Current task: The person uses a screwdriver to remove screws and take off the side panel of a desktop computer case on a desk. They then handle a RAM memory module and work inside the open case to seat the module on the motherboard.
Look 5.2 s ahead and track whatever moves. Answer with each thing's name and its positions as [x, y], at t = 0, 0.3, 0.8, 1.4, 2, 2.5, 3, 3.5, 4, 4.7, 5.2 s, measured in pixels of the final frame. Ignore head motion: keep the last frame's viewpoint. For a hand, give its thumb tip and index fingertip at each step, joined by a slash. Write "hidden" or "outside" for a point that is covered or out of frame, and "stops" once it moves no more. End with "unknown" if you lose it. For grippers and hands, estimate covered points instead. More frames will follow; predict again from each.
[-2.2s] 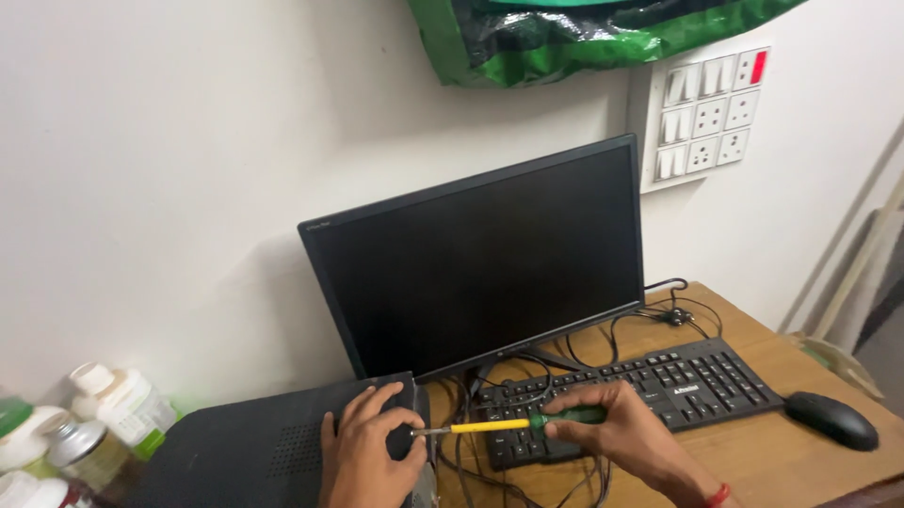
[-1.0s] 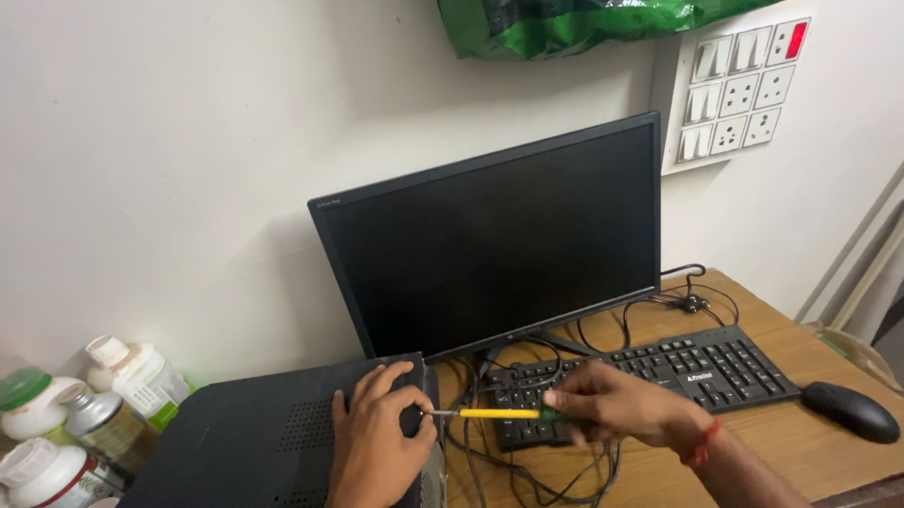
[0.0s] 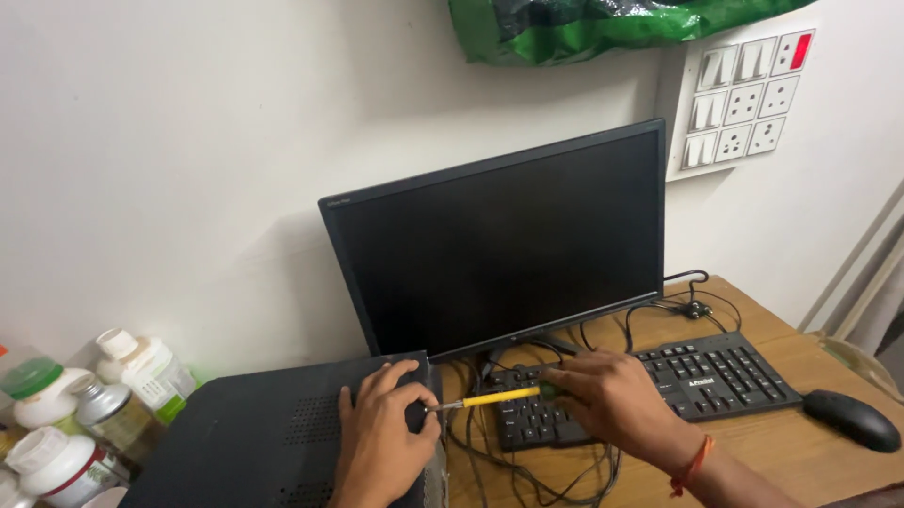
yellow and green screwdriver: [523, 392] [523, 400] [524, 397] [526, 395] [595, 385] [536, 493] [498, 490] [493, 468] [491, 467] [487, 476] [478, 460]
left hand: [433, 419]/[433, 410] [432, 423]/[432, 415] [435, 420]/[434, 410] [434, 418]/[434, 406] [419, 417]/[422, 403] [434, 397]/[424, 402] [403, 395]/[415, 385] stops
right hand: [547, 407]/[543, 375] [554, 382]/[560, 404] [562, 395]/[557, 395] [573, 370]/[567, 394] [653, 358]/[649, 366] [479, 406]/[485, 430] [433, 394]/[444, 424] [433, 398]/[436, 407] [434, 396]/[435, 401] [429, 400]/[431, 407] [430, 394]/[435, 397]

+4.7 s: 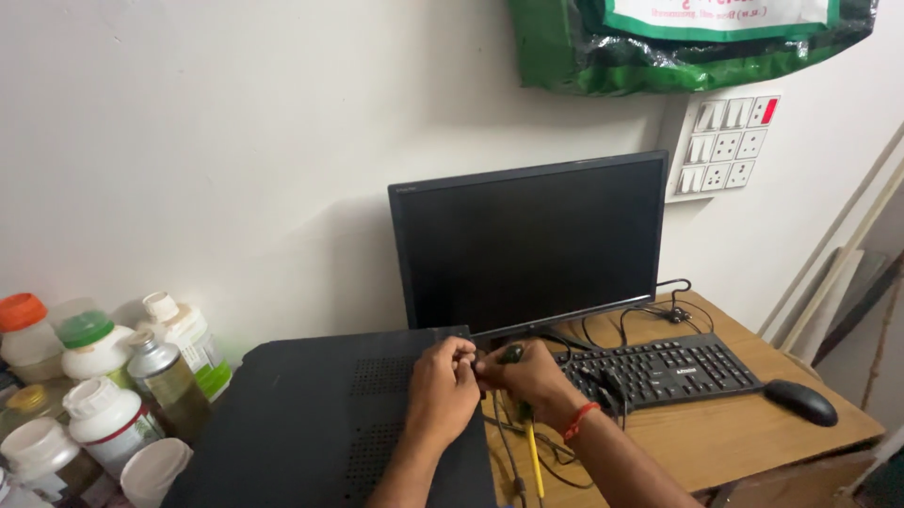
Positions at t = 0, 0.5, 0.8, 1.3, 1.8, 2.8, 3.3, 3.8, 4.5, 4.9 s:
yellow and green screwdriver: [530, 430] [524, 415] [532, 423] [524, 414] [533, 415] [523, 407] [586, 421] [655, 434] [674, 440] [700, 438]
right hand: [479, 365]/[479, 372] [482, 359]/[484, 363] [482, 363]/[485, 371] [481, 367]/[483, 362] [482, 360]/[484, 363] [485, 362]/[483, 356] [533, 372]/[527, 364] [635, 444]/[634, 438] [643, 438]/[648, 432] [662, 415]/[663, 439]

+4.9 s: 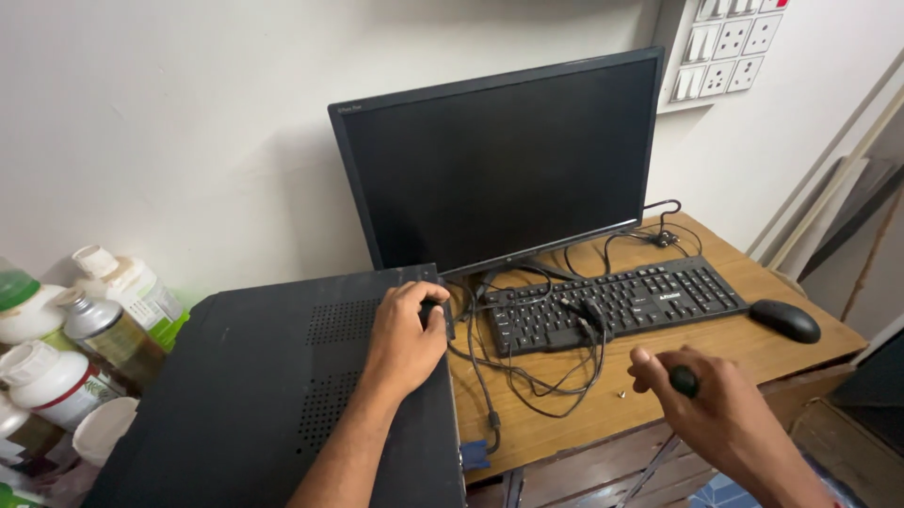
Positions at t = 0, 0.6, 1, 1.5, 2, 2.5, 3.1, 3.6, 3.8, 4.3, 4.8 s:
yellow and green screwdriver: [684, 382] [621, 454] [600, 449] [591, 450] [588, 447] [582, 432] [584, 434] [587, 434] [586, 429] [588, 433] [646, 373]
left hand: [439, 309]/[443, 297] [441, 312]/[443, 298] [440, 313]/[444, 300] [441, 314]/[445, 301] [442, 315]/[445, 301] [446, 320]/[451, 305] [453, 473]/[464, 471] [456, 467]/[461, 470] [458, 467]/[458, 473] [457, 470]/[457, 472] [459, 457]/[455, 471]
right hand: [644, 361]/[645, 385] [684, 464]/[675, 450] [654, 441]/[645, 436] [649, 437]/[637, 433] [637, 417]/[659, 468] [637, 422]/[626, 412] [647, 403]/[634, 402] [642, 413]/[638, 406] [649, 402]/[638, 393] [646, 410]/[632, 409] [713, 377]/[700, 385]

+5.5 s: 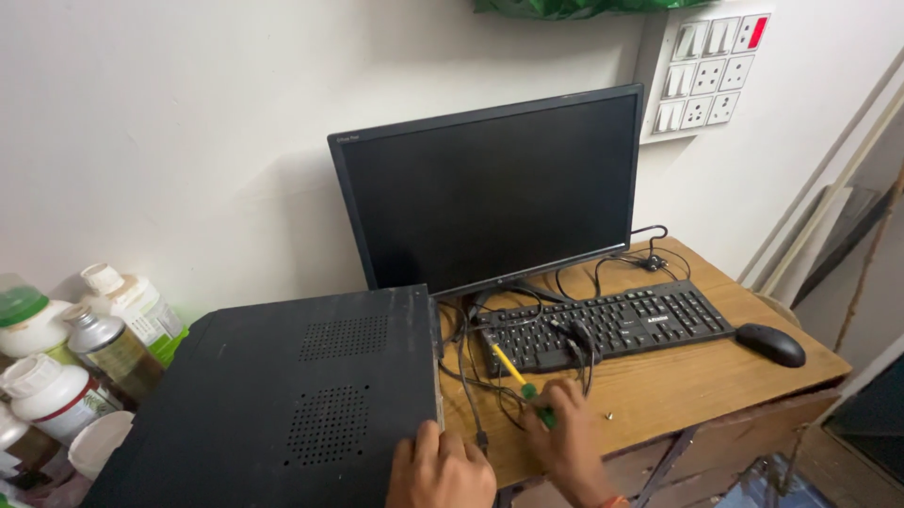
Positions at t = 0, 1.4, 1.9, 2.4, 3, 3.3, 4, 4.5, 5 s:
yellow and green screwdriver: [523, 384] [498, 396] stops
black computer side panel: [280, 409] [280, 409] [280, 409] [280, 409] [280, 409] [280, 409] [302, 416] [301, 412] [372, 382]
left hand: [452, 456]/[452, 474] [452, 490]/[440, 415] [453, 481]/[439, 416] [458, 469]/[442, 418] [456, 465]/[442, 419] [442, 459]/[434, 426] [282, 428]/[222, 388] [278, 409]/[229, 379] [234, 408]/[200, 390]
right hand: [532, 412]/[539, 407] [469, 491]/[467, 485] [475, 475]/[472, 472] [480, 474]/[473, 473] [640, 390]/[638, 384] [628, 399]/[641, 393] [430, 392]/[456, 388] [422, 383]/[454, 371] [499, 337]/[511, 324]

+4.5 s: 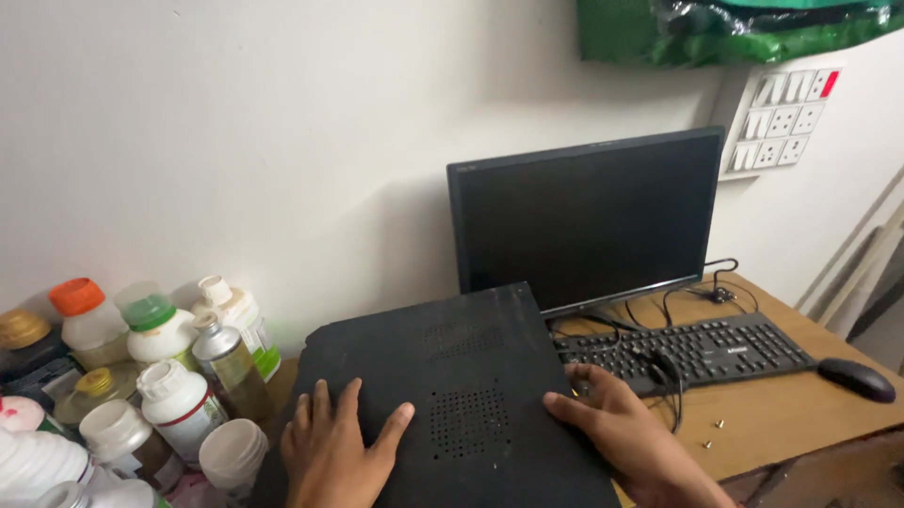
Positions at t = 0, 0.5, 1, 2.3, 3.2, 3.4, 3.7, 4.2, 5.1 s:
black computer side panel: [431, 412] [499, 386] [781, 360] [744, 369] [713, 357] stops
left hand: [405, 409]/[348, 379] [366, 406]/[320, 389] [367, 397]/[326, 393] [365, 406]/[331, 394] [431, 387]/[428, 359] [428, 373]/[429, 355] [426, 364]/[426, 352] stops
right hand: [552, 389]/[567, 379] [624, 348]/[620, 337] [867, 412]/[871, 414] [788, 418]/[799, 421] [464, 400]/[451, 396] [452, 396]/[450, 395] [450, 401]/[451, 400] [448, 408]/[451, 415] [443, 410]/[443, 405]

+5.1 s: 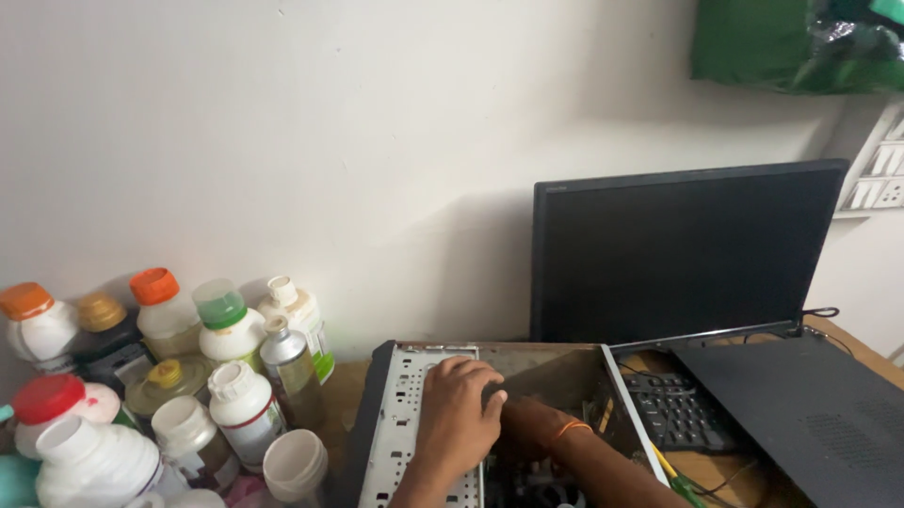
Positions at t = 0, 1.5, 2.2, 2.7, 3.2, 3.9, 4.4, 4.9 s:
left hand: [502, 397]/[499, 383] [498, 392]/[497, 381] [497, 391]/[498, 378] [498, 392]/[498, 379] [497, 392]/[498, 379] [494, 390]/[497, 381] [496, 377]/[498, 380] [510, 389]/[504, 384]
right hand: [504, 442]/[502, 435] [517, 440]/[512, 442] [516, 457]/[505, 456] [520, 457]/[509, 456] [515, 456]/[509, 454] [516, 446]/[514, 455] [512, 422]/[504, 426] [585, 276]/[571, 267]

